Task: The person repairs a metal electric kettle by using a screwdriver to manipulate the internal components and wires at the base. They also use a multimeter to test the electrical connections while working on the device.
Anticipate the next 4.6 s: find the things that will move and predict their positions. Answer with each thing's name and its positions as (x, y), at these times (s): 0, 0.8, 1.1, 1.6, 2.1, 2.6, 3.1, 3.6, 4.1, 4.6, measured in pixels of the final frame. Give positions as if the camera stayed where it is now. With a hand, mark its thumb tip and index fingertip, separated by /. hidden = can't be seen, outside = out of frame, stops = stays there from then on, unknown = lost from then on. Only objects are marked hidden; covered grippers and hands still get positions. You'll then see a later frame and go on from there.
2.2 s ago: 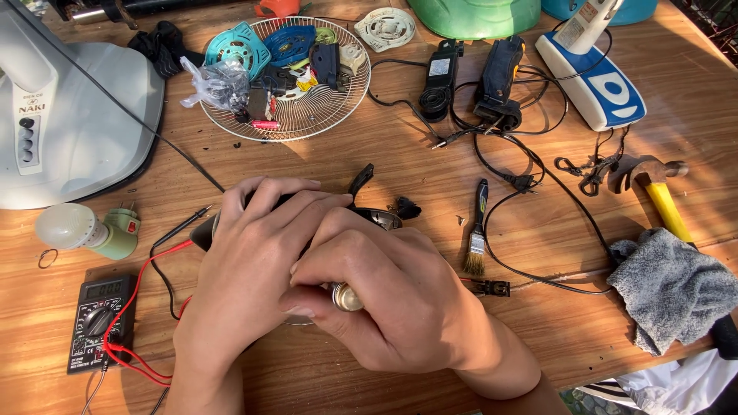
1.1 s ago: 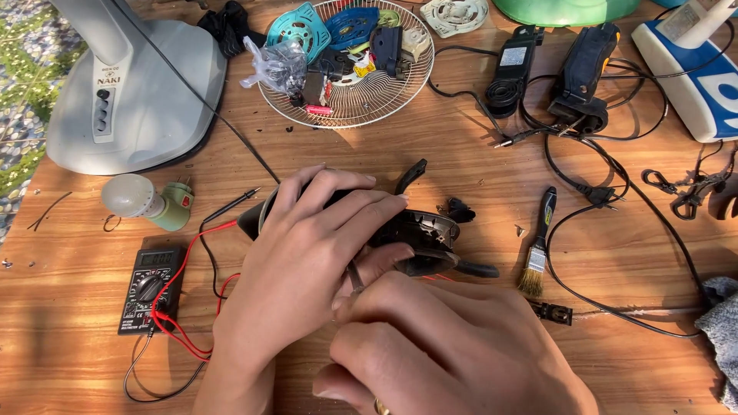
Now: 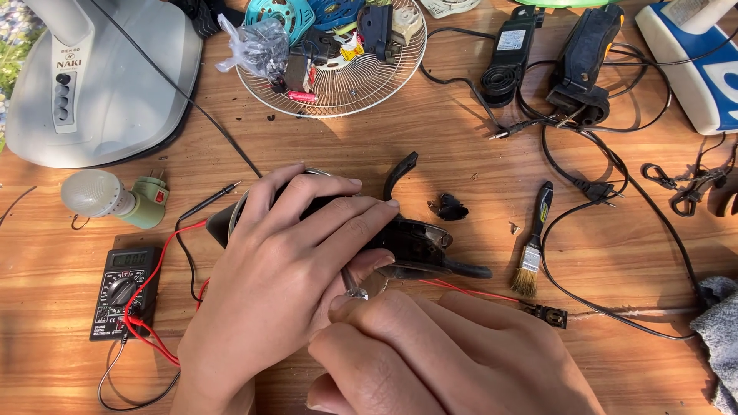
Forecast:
clear tester screwdriver with brass cap: (360, 296) (358, 297) (358, 295) (355, 294) (356, 293) (353, 293) (353, 293) (345, 289) stops
left hand: (390, 250)/(394, 206) (392, 261)/(390, 204) (361, 259)/(390, 203) (359, 260)/(390, 203) (360, 254)/(394, 206) (388, 243)/(394, 205) (392, 248)/(393, 204) (389, 245)/(397, 203) (386, 241)/(396, 202) (392, 242)/(395, 203)
right hand: (352, 335)/(340, 352) (351, 338)/(323, 334) (345, 334)/(328, 337) (330, 340)/(321, 336) (325, 339)/(321, 331) (328, 341)/(318, 328) (339, 334)/(324, 332) (337, 333)/(320, 330) (350, 333)/(307, 321) (358, 330)/(320, 336)

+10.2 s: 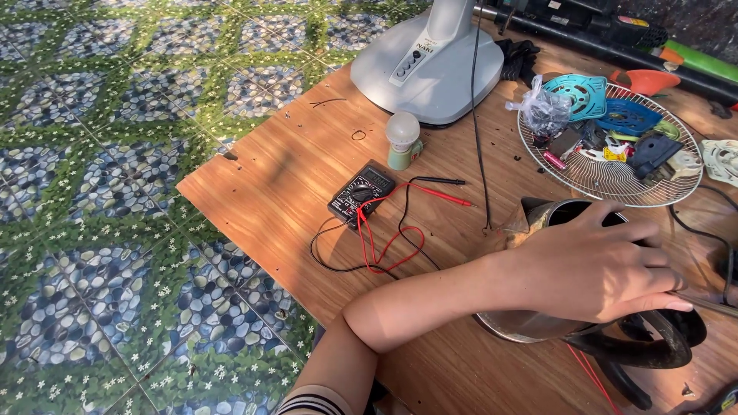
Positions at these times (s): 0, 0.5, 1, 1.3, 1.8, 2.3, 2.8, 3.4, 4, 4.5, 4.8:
left hand: (673, 306)/(646, 284) (671, 304)/(648, 283) (673, 318)/(629, 298) (678, 313)/(638, 295) (673, 296)/(641, 290) (668, 282)/(697, 251) (670, 296)/(665, 278) (715, 280)/(713, 278) (705, 271)/(687, 269) (701, 275)/(661, 273) (688, 263)/(672, 273)

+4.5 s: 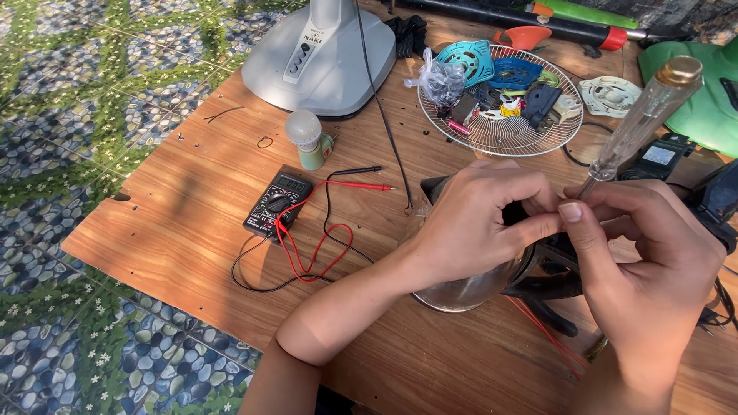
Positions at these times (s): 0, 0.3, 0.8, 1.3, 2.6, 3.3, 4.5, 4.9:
steel electric kettle with black handle: (480, 246) (480, 246) (480, 246) (480, 246) (480, 246) (495, 253) (492, 250) (493, 257)
clear tester screwdriver with brass cap: (623, 144) (650, 163) (668, 192) (662, 236) (731, 222) (685, 274) (648, 270) (638, 297)
left hand: (570, 217)/(542, 223) (558, 208)/(552, 219) (567, 225)/(540, 223) (577, 223)/(548, 220) (532, 279)/(543, 154) (536, 309)/(583, 215) (548, 287)/(559, 248) (544, 282)/(559, 247)
right hand: (572, 196)/(581, 201) (574, 192)/(599, 205) (575, 196)/(573, 202) (569, 218)/(558, 210) (737, 218)/outside (671, 289)/outside (620, 267)/(668, 252) (629, 312)/(649, 299)

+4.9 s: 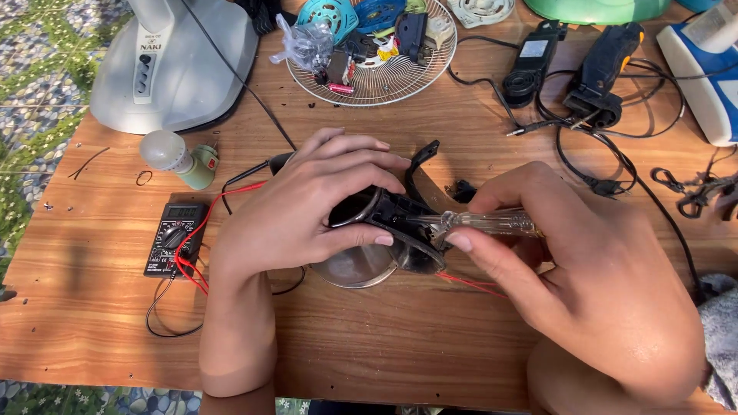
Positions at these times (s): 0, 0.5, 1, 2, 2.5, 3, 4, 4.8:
steel electric kettle with black handle: (363, 225) (371, 241) (365, 231) (353, 208) (350, 210) (349, 214) (342, 218) (335, 215)
clear tester screwdriver with brass cap: (473, 222) (490, 239) (466, 210) (452, 245) (458, 235) (459, 237) (456, 231) (461, 237)
left hand: (390, 240)/(403, 196) (395, 230)/(396, 187) (385, 229)/(384, 185) (378, 232)/(389, 191) (376, 232)/(390, 190) (376, 233)/(390, 192) (372, 236)/(386, 192) (373, 233)/(384, 189)
right hand: (465, 242)/(485, 220) (507, 264)/(506, 231) (491, 224)/(477, 210) (483, 264)/(468, 238) (487, 258)/(473, 231) (490, 263)/(473, 237) (461, 244)/(475, 236) (479, 254)/(472, 234)

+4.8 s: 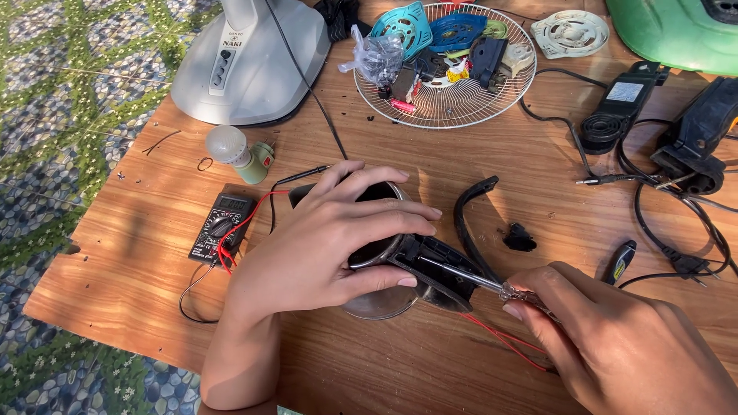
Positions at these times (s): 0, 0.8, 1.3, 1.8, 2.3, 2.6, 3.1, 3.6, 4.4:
clear tester screwdriver with brass cap: (507, 292) (505, 283) (509, 288) (487, 290) (513, 293) (511, 296) (496, 285) stops
right hand: (525, 316)/(520, 290) (516, 301)/(507, 277) (509, 305)/(508, 281) (481, 298)/(482, 280) (511, 314)/(517, 291) (508, 304)/(506, 287) (494, 292)/(491, 287) (501, 296)/(494, 287) (492, 290)/(494, 286)

